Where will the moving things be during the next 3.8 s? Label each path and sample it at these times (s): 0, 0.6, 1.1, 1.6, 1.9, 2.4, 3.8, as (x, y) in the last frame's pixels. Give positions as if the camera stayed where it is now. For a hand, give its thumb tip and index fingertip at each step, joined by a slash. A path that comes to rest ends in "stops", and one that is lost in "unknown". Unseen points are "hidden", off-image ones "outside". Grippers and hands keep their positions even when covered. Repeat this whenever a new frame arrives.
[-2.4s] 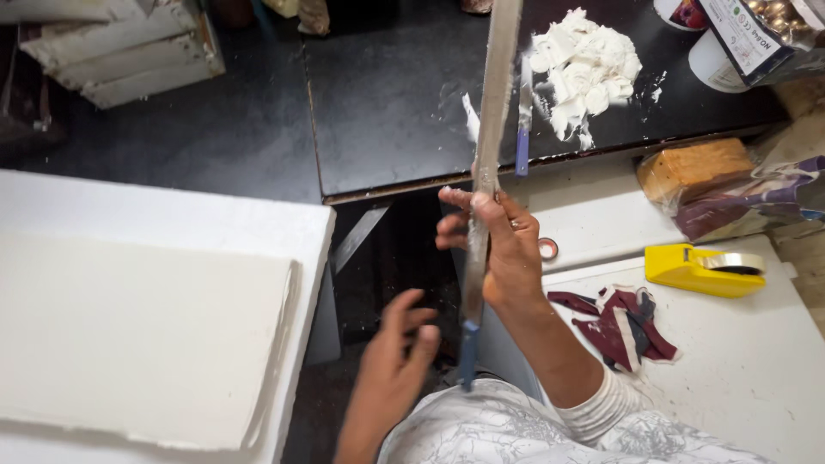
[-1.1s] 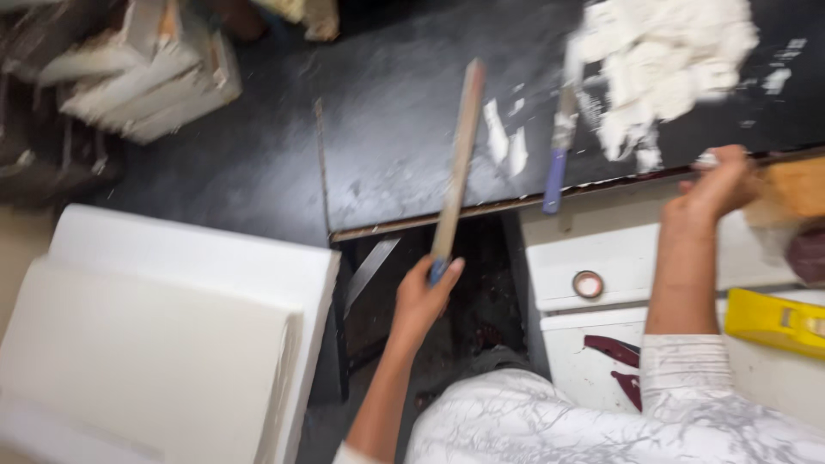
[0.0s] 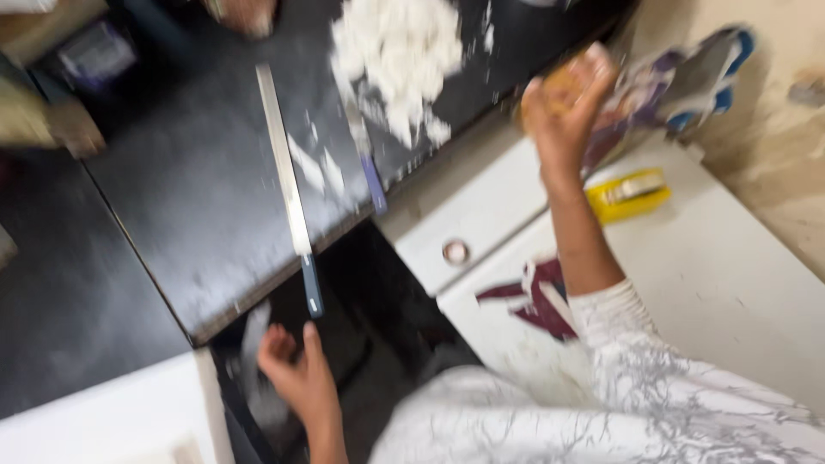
maroon, navy and white cloth: (539, 296) (522, 312) (427, 368) (357, 407) (366, 427) (374, 421) (346, 385)
left hand: (312, 334)/(278, 334) (432, 388)/(413, 357) (412, 397)/(387, 368) (343, 413)/(361, 393) (318, 434)/(349, 402) (342, 391)/(354, 381) (339, 398)/(342, 382)
right hand: (538, 92)/(596, 58) (528, 326)/(528, 301) (448, 354)/(447, 341) (330, 427)/(313, 432) (380, 415)/(346, 395) (385, 459)/(368, 448) (320, 432)/(329, 423)

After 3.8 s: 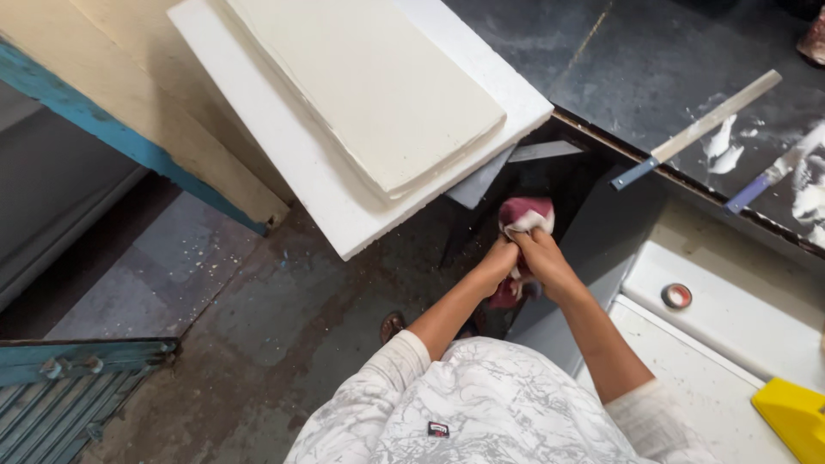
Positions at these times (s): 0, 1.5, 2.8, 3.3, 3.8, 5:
maroon, navy and white cloth: (521, 245) (779, 370) (755, 382) (811, 356) (745, 313) hidden
serrated knife with red handle: hidden outside (814, 240) outside (824, 327) (492, 103)
left hand: (520, 241)/(527, 239) (716, 323)/(726, 291) (722, 274)/(699, 293) (777, 322)/(733, 331) (748, 325)/(702, 328) (261, 186)/(265, 199)
right hand: (513, 231)/(510, 238) outside (764, 406)/(759, 410) (809, 385)/(809, 374) (799, 329)/(809, 338) (496, 108)/(487, 94)

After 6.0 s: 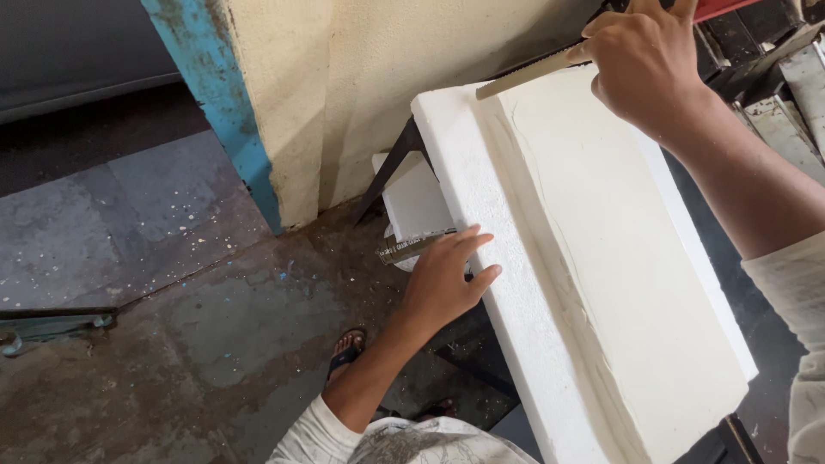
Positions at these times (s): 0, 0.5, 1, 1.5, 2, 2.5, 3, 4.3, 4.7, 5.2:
serrated knife with red handle: (606, 45) (590, 39) (635, 104) (663, 90) (591, 50) (631, 100) (690, 234) outside outside (751, 452)
left hand: (494, 268)/(486, 234) (487, 261)/(484, 238) (491, 267)/(489, 244) (493, 266)/(491, 242) (493, 263)/(491, 242) (493, 259)/(490, 235) (502, 265)/(500, 241) (496, 276)/(496, 254) (499, 308)/(457, 263) (524, 313)/(476, 267)
right hand: (617, 53)/(579, 61) (609, 47)/(582, 45) (643, 109)/(621, 110) (663, 93)/(626, 98) (613, 59)/(590, 47) (654, 103)/(643, 104) (691, 242)/(702, 253) outside outside outside/(727, 451)

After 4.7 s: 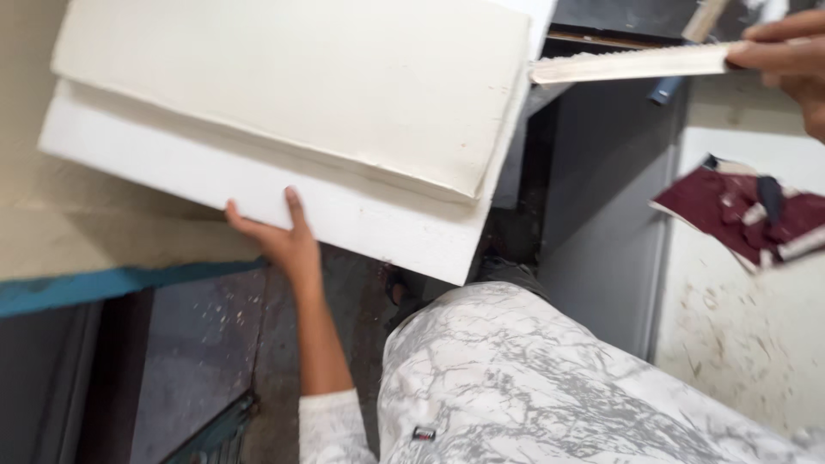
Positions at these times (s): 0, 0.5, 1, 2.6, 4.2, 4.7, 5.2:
serrated knife with red handle: (722, 58) (479, 71) (382, 33) hidden outside outside outside
left hand: (292, 190)/(230, 200) (331, 166)/(271, 179) (340, 159)/(278, 168) (301, 158)/(253, 160) unknown
right hand: (710, 90)/(664, 92) (489, 102)/(470, 95) (404, 64)/(381, 57) unknown

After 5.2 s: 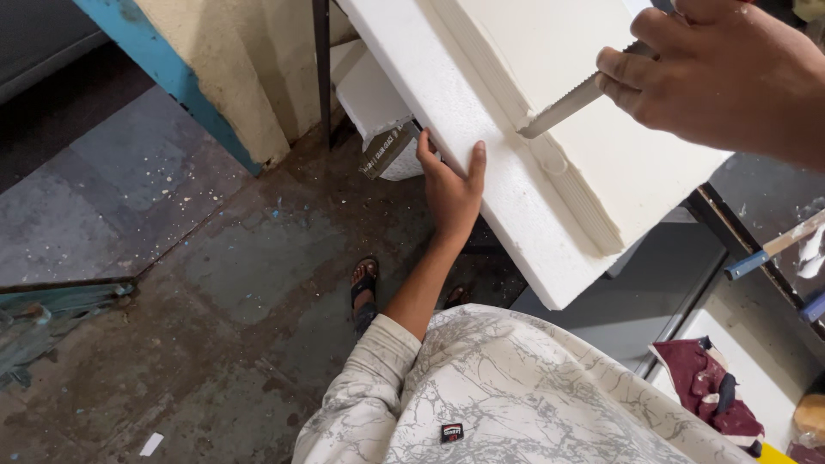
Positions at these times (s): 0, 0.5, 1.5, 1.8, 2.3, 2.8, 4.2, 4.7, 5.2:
serrated knife with red handle: (625, 67) (631, 78) outside (606, 51) (649, 127) (677, 179) hidden outside outside
left hand: (481, 147)/(426, 130) (487, 149)/(431, 129) (482, 150)/(425, 133) (483, 155)/(426, 136) (476, 155)/(416, 138) (468, 157)/(410, 140) (459, 158)/(409, 136) unknown
right hand: (668, 77)/(631, 57) (681, 80)/(655, 72) (619, 8)/outside unknown

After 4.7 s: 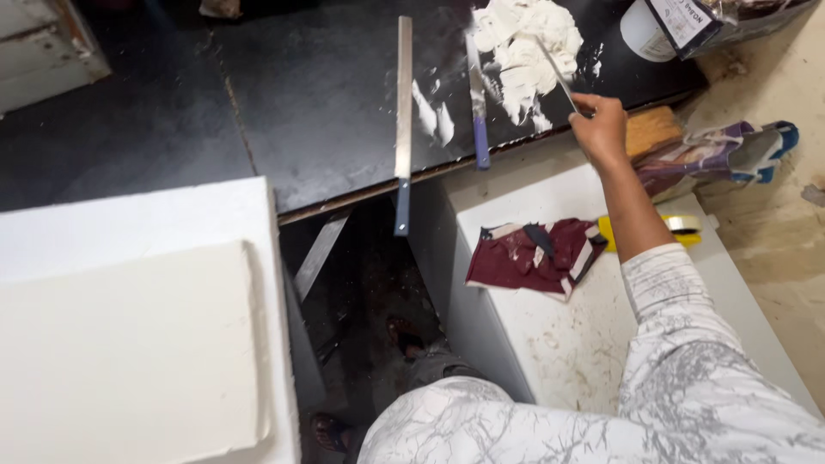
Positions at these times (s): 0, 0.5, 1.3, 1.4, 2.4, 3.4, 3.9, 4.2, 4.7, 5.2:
serrated knife with red handle: (570, 93) (558, 155) (5, 298) outside outside outside outside outside outside outside
right hand: (573, 113)/(575, 94) (561, 155)/(555, 138) (35, 278)/(3, 302) outside outside outside outside outside outside outside

